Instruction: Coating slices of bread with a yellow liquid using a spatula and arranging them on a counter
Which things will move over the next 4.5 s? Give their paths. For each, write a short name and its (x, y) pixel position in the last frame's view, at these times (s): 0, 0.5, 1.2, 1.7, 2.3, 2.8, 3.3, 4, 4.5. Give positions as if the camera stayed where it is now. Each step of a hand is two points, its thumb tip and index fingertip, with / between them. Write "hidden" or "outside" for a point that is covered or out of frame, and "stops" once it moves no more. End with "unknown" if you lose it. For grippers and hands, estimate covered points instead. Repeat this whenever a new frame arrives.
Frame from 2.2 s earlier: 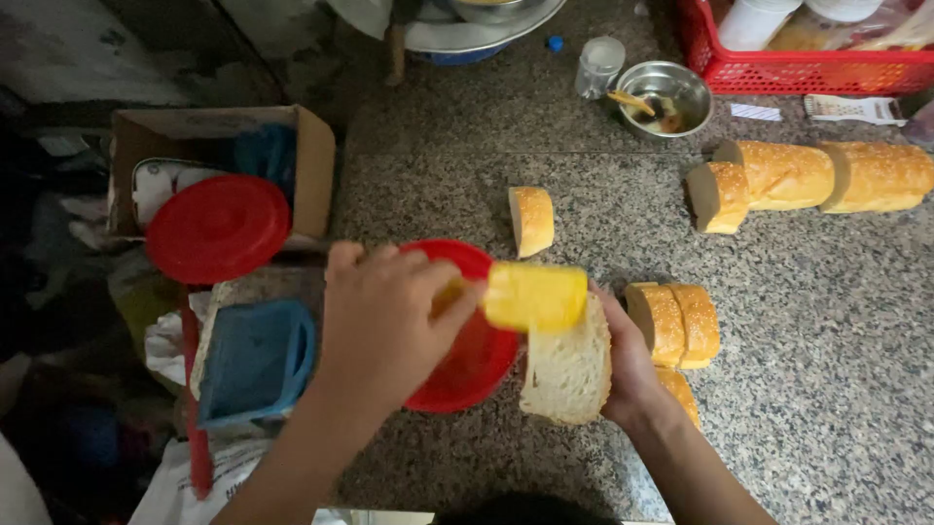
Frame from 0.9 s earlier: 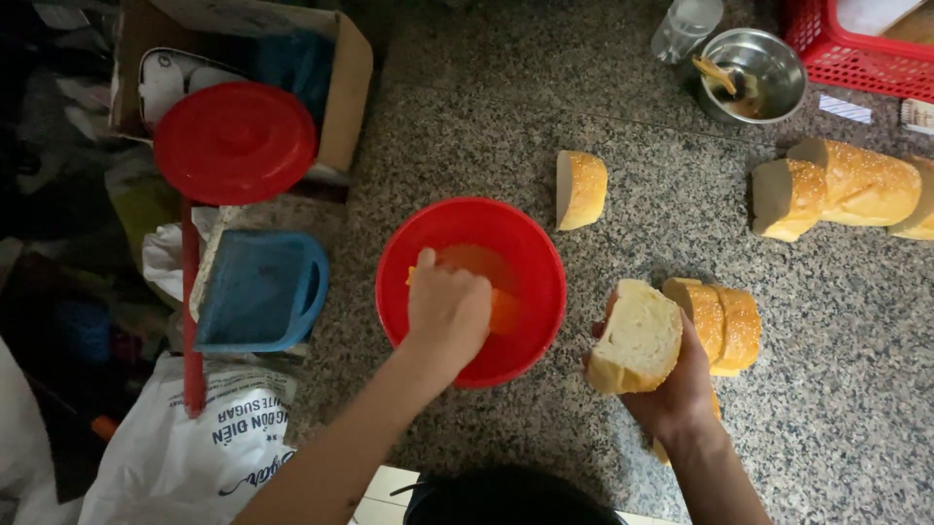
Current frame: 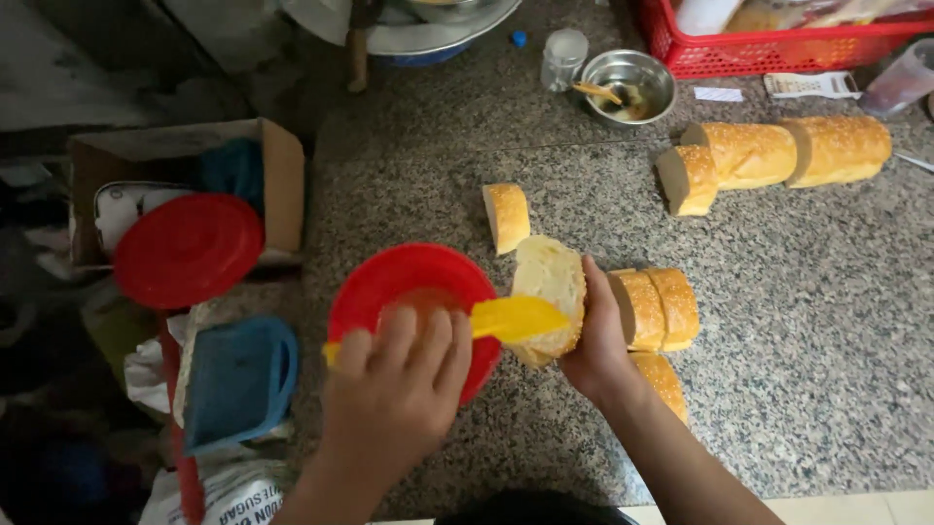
yellow spatula: (489, 319) (513, 313) (459, 344) (506, 360) (517, 334) (565, 347) (558, 337) (485, 290) (416, 297)
sesame bread slice: (549, 295) (546, 355) (589, 331) (604, 335) (754, 381) (700, 408) (693, 402) stops
sesame bread slice: (687, 179) (687, 179) (687, 179) (687, 179) (687, 179) (687, 179) (687, 179) (654, 177) (623, 185)
left hand: (457, 337)/(456, 320) (493, 281)/(446, 307) (437, 336)/(411, 328) (481, 350)/(464, 347) (494, 331)/(465, 357) (548, 349)/(520, 353) (543, 340)/(517, 347) (474, 302)/(448, 309) (399, 315)/(383, 317)
right hand: (586, 259)/(534, 263) (538, 275)/(501, 298) (616, 268)/(559, 285) (637, 281)/(580, 286) (784, 339)/(733, 338) (699, 366)/(689, 352) (730, 329)/(716, 323) (648, 184)/(663, 183) (610, 185)/(656, 150)

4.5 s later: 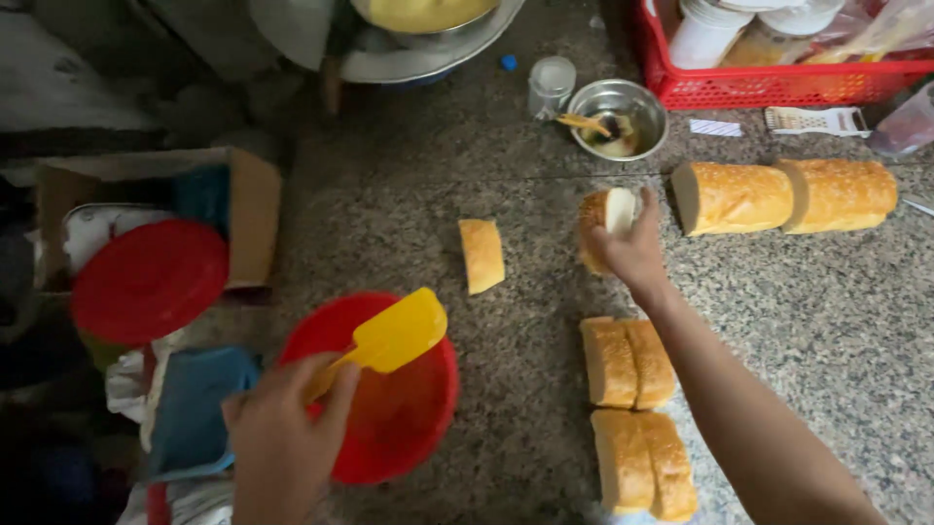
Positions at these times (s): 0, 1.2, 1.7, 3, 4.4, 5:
yellow spatula: (375, 346) hidden (382, 392) (432, 387) (404, 394) (383, 389)
sesame bread slice: (607, 226) (532, 405) (534, 388) (520, 419) (540, 393) (532, 379)
left hand: (352, 367)/(340, 365) (393, 385)/(389, 428) (347, 381)/(347, 400) (401, 374)/(375, 391) (385, 389)/(376, 426) (336, 387)/(345, 387)
right hand: (593, 226)/(645, 188) (567, 352)/(520, 358) (574, 347)/(534, 343) (549, 335)/(508, 349) (569, 352)/(520, 355) (576, 343)/(531, 338)

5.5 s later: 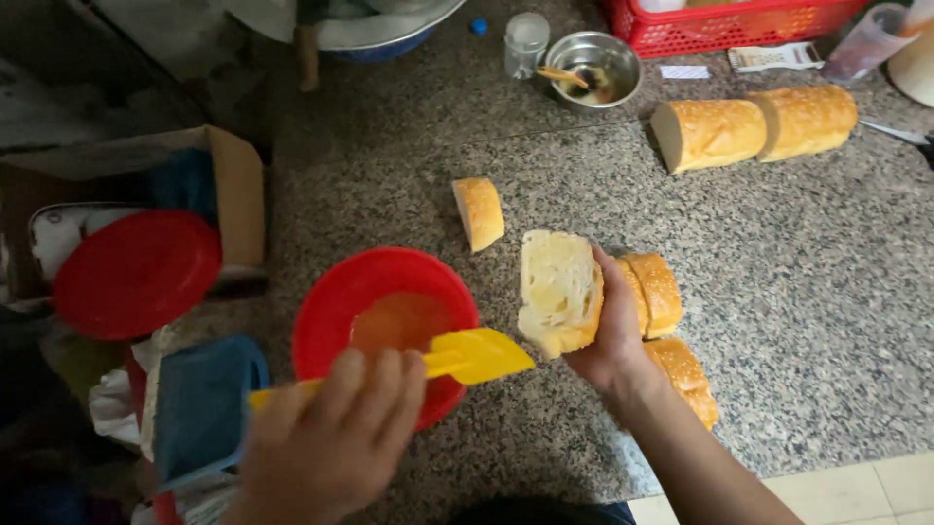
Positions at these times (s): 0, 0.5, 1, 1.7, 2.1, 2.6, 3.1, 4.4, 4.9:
yellow spatula: (451, 360) (491, 283) (506, 311) (484, 302) (423, 333) (369, 340) (384, 346) (401, 326) (468, 310)
sesame bread slice: (560, 292) (539, 354) (549, 356) (571, 338) (571, 308) (530, 315) (516, 300) (546, 320) (532, 321)
left hand: (409, 403)/(415, 365) (472, 261)/(423, 257) (488, 289)/(450, 290) (456, 285)/(421, 301) (399, 324)/(376, 334) (345, 343)/(333, 341) (370, 339)/(360, 351) (354, 326)/(362, 338) (446, 337)/(436, 317)
right hand: (595, 247)/(551, 252) (531, 289)/(490, 312) (531, 276)/(504, 313) (560, 258)/(533, 292) (596, 243)/(559, 277) (519, 351)/(570, 286) (501, 337)/(544, 253) (581, 276)/(532, 277) (567, 264)/(520, 276)

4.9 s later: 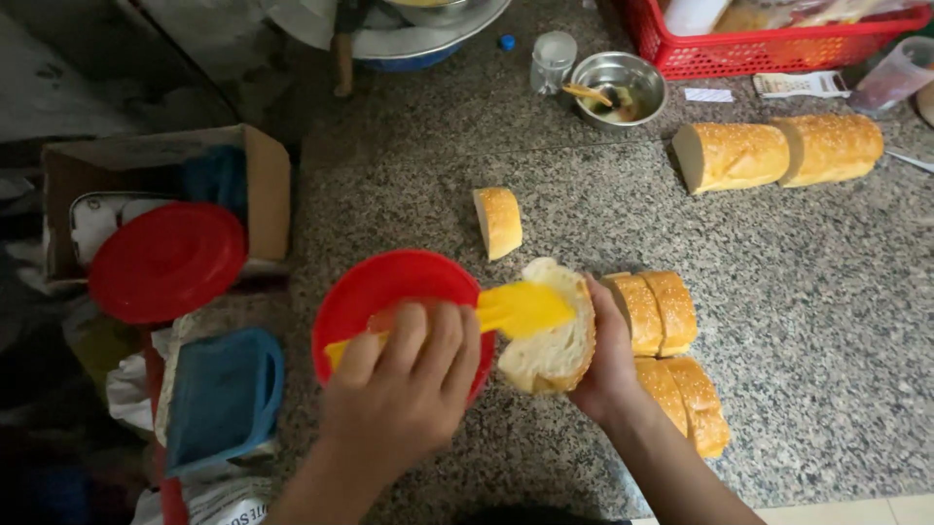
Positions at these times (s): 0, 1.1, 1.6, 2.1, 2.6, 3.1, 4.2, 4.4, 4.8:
yellow spatula: (493, 312) (449, 337) (445, 335) (403, 342) (367, 340) (426, 349) (518, 376) (525, 295) (548, 306)
sesame bread slice: (550, 330) (572, 329) (566, 336) (567, 339) (564, 347) (560, 343) (549, 346) (553, 375) (565, 373)
left hand: (471, 336)/(462, 317) (429, 328)/(410, 342) (417, 329)/(405, 341) (381, 351)/(374, 352) (420, 356)/(430, 371) (401, 336)/(389, 367) (495, 353)/(465, 359) (505, 272)/(451, 289) (524, 283)/(490, 285)
right hand: (588, 275)/(540, 285) (598, 277)/(564, 269) (595, 278)/(551, 281) (596, 291)/(559, 298) (591, 311)/(551, 319) (590, 300)/(546, 306) (547, 285)/(509, 308) (550, 312)/(527, 305) (544, 300)/(522, 324)

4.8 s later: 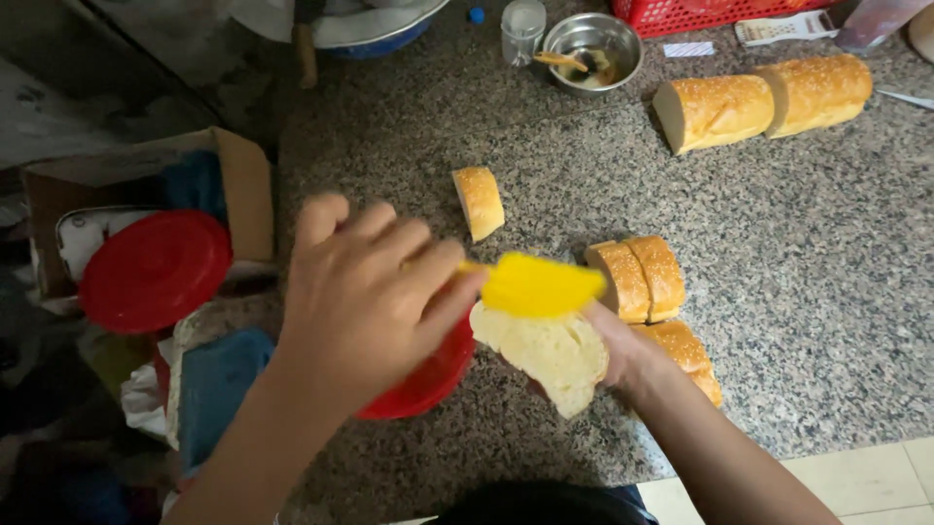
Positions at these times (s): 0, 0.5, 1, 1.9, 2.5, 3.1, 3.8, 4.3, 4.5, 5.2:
yellow spatula: (509, 281) (529, 332) (492, 297) (538, 334) (518, 269) (485, 242) (380, 280) (403, 330) (421, 329) (421, 343)
sesame bread slice: (546, 347) (560, 353) (648, 320) (694, 276) stops
sesame bread slice: (676, 117) (676, 117) (676, 117) (676, 117) (676, 117) (641, 121) (608, 142) (547, 291) (537, 302) (557, 311)
left hand: (483, 260)/(450, 265) (504, 312)/(468, 316) (464, 297)/(435, 321) (522, 336)/(500, 360) (502, 285)/(480, 288) (471, 260)/(450, 261) (357, 308)/(352, 314) (382, 331)/(379, 350) (400, 334)/(404, 370) (399, 345)/(402, 373)
right hand: (524, 277)/(504, 303) (536, 278)/(507, 323) (650, 258)/(607, 281) (688, 236)/(675, 237) (694, 153)/(706, 143) (625, 131)/(673, 103) (615, 143)/(626, 89) (565, 238)/(526, 259) (555, 257)/(514, 270) (572, 269)/(538, 275)

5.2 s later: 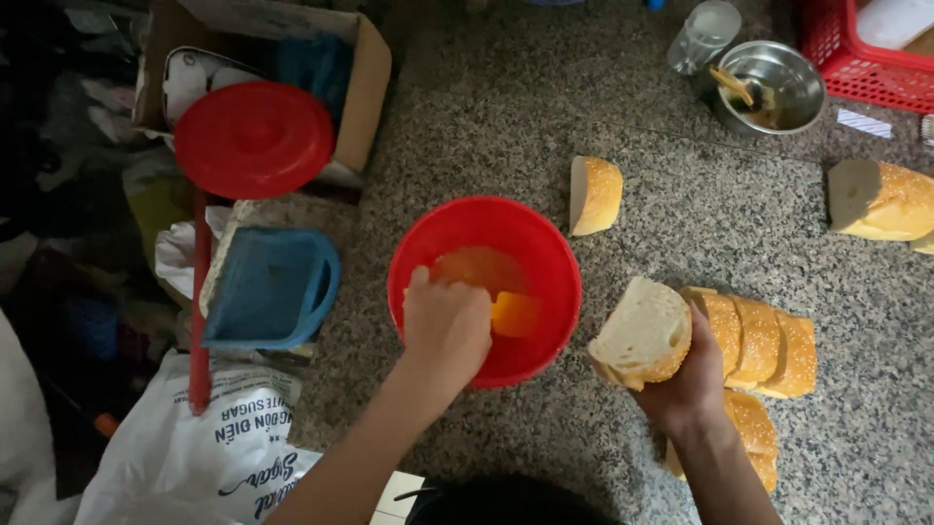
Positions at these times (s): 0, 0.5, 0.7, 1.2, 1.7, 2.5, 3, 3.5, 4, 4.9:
yellow spatula: (501, 312) (522, 269) (589, 262) (566, 283) (604, 256) (475, 270) (434, 286) (499, 308) (553, 289) (657, 287)
sesame bread slice: (642, 334) (633, 318) (620, 320) (644, 327) (625, 355) (633, 341) (632, 340) (629, 330) (643, 303) (622, 357)
left hand: (478, 305)/(471, 333) (476, 276)/(467, 257) (536, 260)/(538, 247) (518, 283)/(497, 268) (577, 231)/(548, 231) (462, 270)/(436, 273) (488, 308)/(480, 345) (473, 303)/(463, 329) (506, 286)/(500, 274) (633, 257)/(593, 265)
right hand: (682, 301)/(637, 291) (694, 281)/(633, 269) (678, 274)/(618, 262) (683, 280)/(625, 286) (667, 288)/(619, 294) (681, 295)/(637, 295) (671, 306)/(615, 301) (672, 302)/(626, 288) (696, 278)/(636, 262) (634, 286)/(583, 279)

